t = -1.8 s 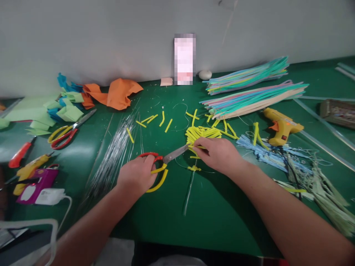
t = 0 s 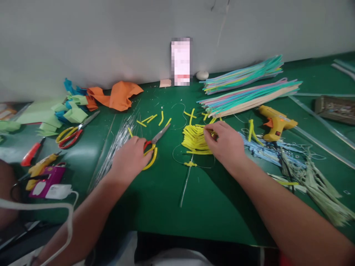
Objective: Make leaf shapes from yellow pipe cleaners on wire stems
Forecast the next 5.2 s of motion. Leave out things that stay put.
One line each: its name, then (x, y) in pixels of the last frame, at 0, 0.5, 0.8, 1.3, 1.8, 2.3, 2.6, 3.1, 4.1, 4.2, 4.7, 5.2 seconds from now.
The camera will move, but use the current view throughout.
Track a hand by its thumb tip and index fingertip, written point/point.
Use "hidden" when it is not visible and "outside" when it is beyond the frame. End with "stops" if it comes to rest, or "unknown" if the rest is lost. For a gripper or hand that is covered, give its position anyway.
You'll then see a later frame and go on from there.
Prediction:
scissors with one red and one yellow handle: (153, 143) (152, 142) (152, 142) (152, 142) (152, 142) (152, 142) (152, 142) (152, 142) (152, 142) (152, 142) (152, 143) (151, 121)
left hand: (151, 149)/(145, 145) (205, 156)/(203, 145) (203, 156)/(202, 143) (204, 156)/(203, 141) (200, 152)/(198, 147) (198, 149)/(199, 145) (197, 146)/(198, 145) (197, 145)/(198, 146) (200, 145)/(198, 138) (189, 133)/(186, 130) (147, 155)/(141, 156) (148, 137)/(144, 131)
right hand: (207, 131)/(203, 132) (212, 128)/(207, 125) (208, 143)/(202, 136) (216, 152)/(210, 150) (214, 149)/(209, 148) (214, 151)/(209, 151) (214, 150)/(208, 150) (213, 150)/(211, 152) (214, 153)/(210, 153) (214, 152)/(210, 152) (212, 151)/(210, 153) (213, 152)/(214, 151)

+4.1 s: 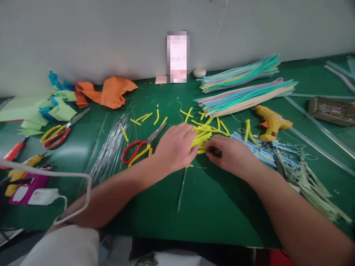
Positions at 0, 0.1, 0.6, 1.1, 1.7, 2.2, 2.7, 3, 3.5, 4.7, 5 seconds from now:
scissors with one red and one yellow handle: (147, 142) (147, 142) (147, 143) (146, 120) (158, 128) stops
yellow pipe cleaner leaf on wire stem: (199, 138) (195, 139) (193, 139) (193, 138) (191, 142) (195, 135) (200, 129) (199, 129) (197, 129) stops
left hand: (197, 146)/(195, 138) (186, 133)/(182, 130) (141, 156)/(135, 157) (143, 137)/(138, 130) (157, 139)/(154, 131) (156, 136)/(155, 128) (184, 142)/(184, 144) (186, 144)/(183, 146) (183, 145)/(178, 145) stops
right hand: (210, 153)/(207, 153) (210, 153)/(207, 152) (209, 152)/(207, 153) (210, 152)/(210, 152) (212, 144)/(209, 139) (208, 137)/(210, 144) (215, 132)/(214, 138) (215, 132)/(213, 138) (211, 133)/(211, 138) (208, 135)/(210, 140) (209, 136)/(209, 141)

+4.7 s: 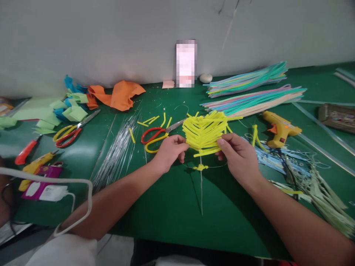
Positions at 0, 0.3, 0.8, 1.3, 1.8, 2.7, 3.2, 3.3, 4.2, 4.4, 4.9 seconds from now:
yellow pipe cleaner leaf on wire stem: (204, 132) (204, 133) (204, 131) (204, 132) (198, 129) (197, 127) (199, 140) stops
left hand: (189, 146)/(185, 145) (189, 147)/(184, 147) (189, 145)/(184, 145) (188, 140)/(186, 144) (184, 138)/(182, 142) (194, 149)/(179, 127) (194, 155)/(199, 144) (194, 157)/(201, 146) (193, 156)/(200, 150) stops
right hand: (216, 139)/(217, 144) (216, 141)/(217, 145) (217, 138)/(218, 143) (218, 136)/(218, 142) (217, 143)/(215, 140) (213, 140)/(214, 147) (211, 149)/(214, 156) (213, 150)/(213, 155) (218, 153)/(219, 155) (217, 153)/(219, 154) (215, 149)/(215, 150)

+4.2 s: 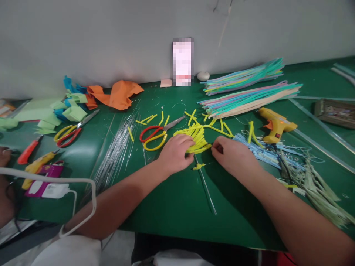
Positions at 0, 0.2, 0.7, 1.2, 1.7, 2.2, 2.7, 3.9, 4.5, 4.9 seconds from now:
left hand: (191, 153)/(197, 146) (191, 152)/(197, 146) (192, 152)/(196, 147) (193, 152)/(196, 147) (192, 151)/(196, 147) (199, 151)/(193, 148) stops
right hand: (215, 149)/(216, 152) (213, 149)/(215, 151) (212, 145)/(212, 147) (211, 144)/(210, 145) (211, 145)/(211, 147) (209, 146)/(210, 147) (210, 145)/(210, 147) (206, 145)/(209, 149) (206, 142)/(207, 148) (208, 147)/(207, 146)

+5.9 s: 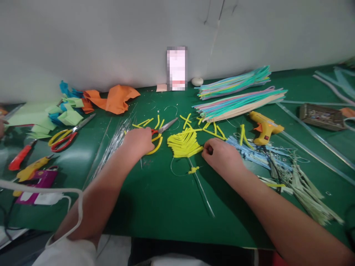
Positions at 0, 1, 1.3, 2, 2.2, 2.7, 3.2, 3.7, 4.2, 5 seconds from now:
scissors with one red and one yellow handle: (158, 132) (153, 122) (151, 125) (158, 119) (159, 125) (179, 148) (186, 153) stops
yellow pipe cleaner leaf on wire stem: (185, 143) (187, 145) (187, 144) (190, 129) (202, 119) (209, 116) (212, 118) (214, 117) (211, 119) (207, 122)
left hand: (149, 144)/(148, 138) (144, 139)/(142, 133) (151, 141)/(140, 130) (162, 129)/(148, 126) (160, 134)/(146, 131) (177, 157)/(167, 152) (182, 162)/(173, 156) (184, 159)/(176, 153) (186, 158)/(176, 154) (180, 160)/(176, 158)
right hand: (208, 151)/(207, 153) (205, 147)/(207, 152) (205, 146)/(208, 152) (209, 139)/(210, 146) (212, 136)/(212, 137) (213, 135)/(214, 137) (212, 136)/(211, 139) (213, 136)/(212, 139) (212, 135)/(211, 140) (209, 137)/(208, 141)

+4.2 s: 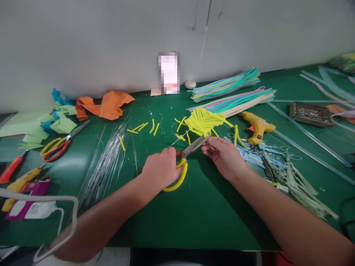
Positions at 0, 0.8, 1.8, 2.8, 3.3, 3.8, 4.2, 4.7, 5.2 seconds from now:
scissors with one red and one yellow handle: (183, 154) (181, 156) (158, 128) (154, 129) stops
yellow pipe cleaner leaf on wire stem: (204, 122) (200, 125) (204, 123) (179, 137) (177, 144) (178, 141) (181, 132) (183, 137) (184, 138)
short yellow pipe cleaner piece: hidden hidden hidden (186, 145) (163, 131) (163, 125) (166, 124) (171, 123) (171, 123)
left hand: (181, 162)/(172, 157) (176, 164)/(172, 162) (163, 135)/(156, 148) (192, 154)/(181, 152) (163, 134)/(165, 129) (155, 126)/(155, 117) (176, 136)/(174, 130) (179, 143)/(178, 139) (179, 144)/(189, 144)
right hand: (206, 137)/(205, 142) (203, 140)/(203, 143) (206, 139)/(208, 142) (192, 152)/(195, 152) (193, 153)/(195, 155) (194, 150)/(196, 153) (197, 145)/(199, 146) (198, 145)/(199, 138) (194, 148)/(189, 138)

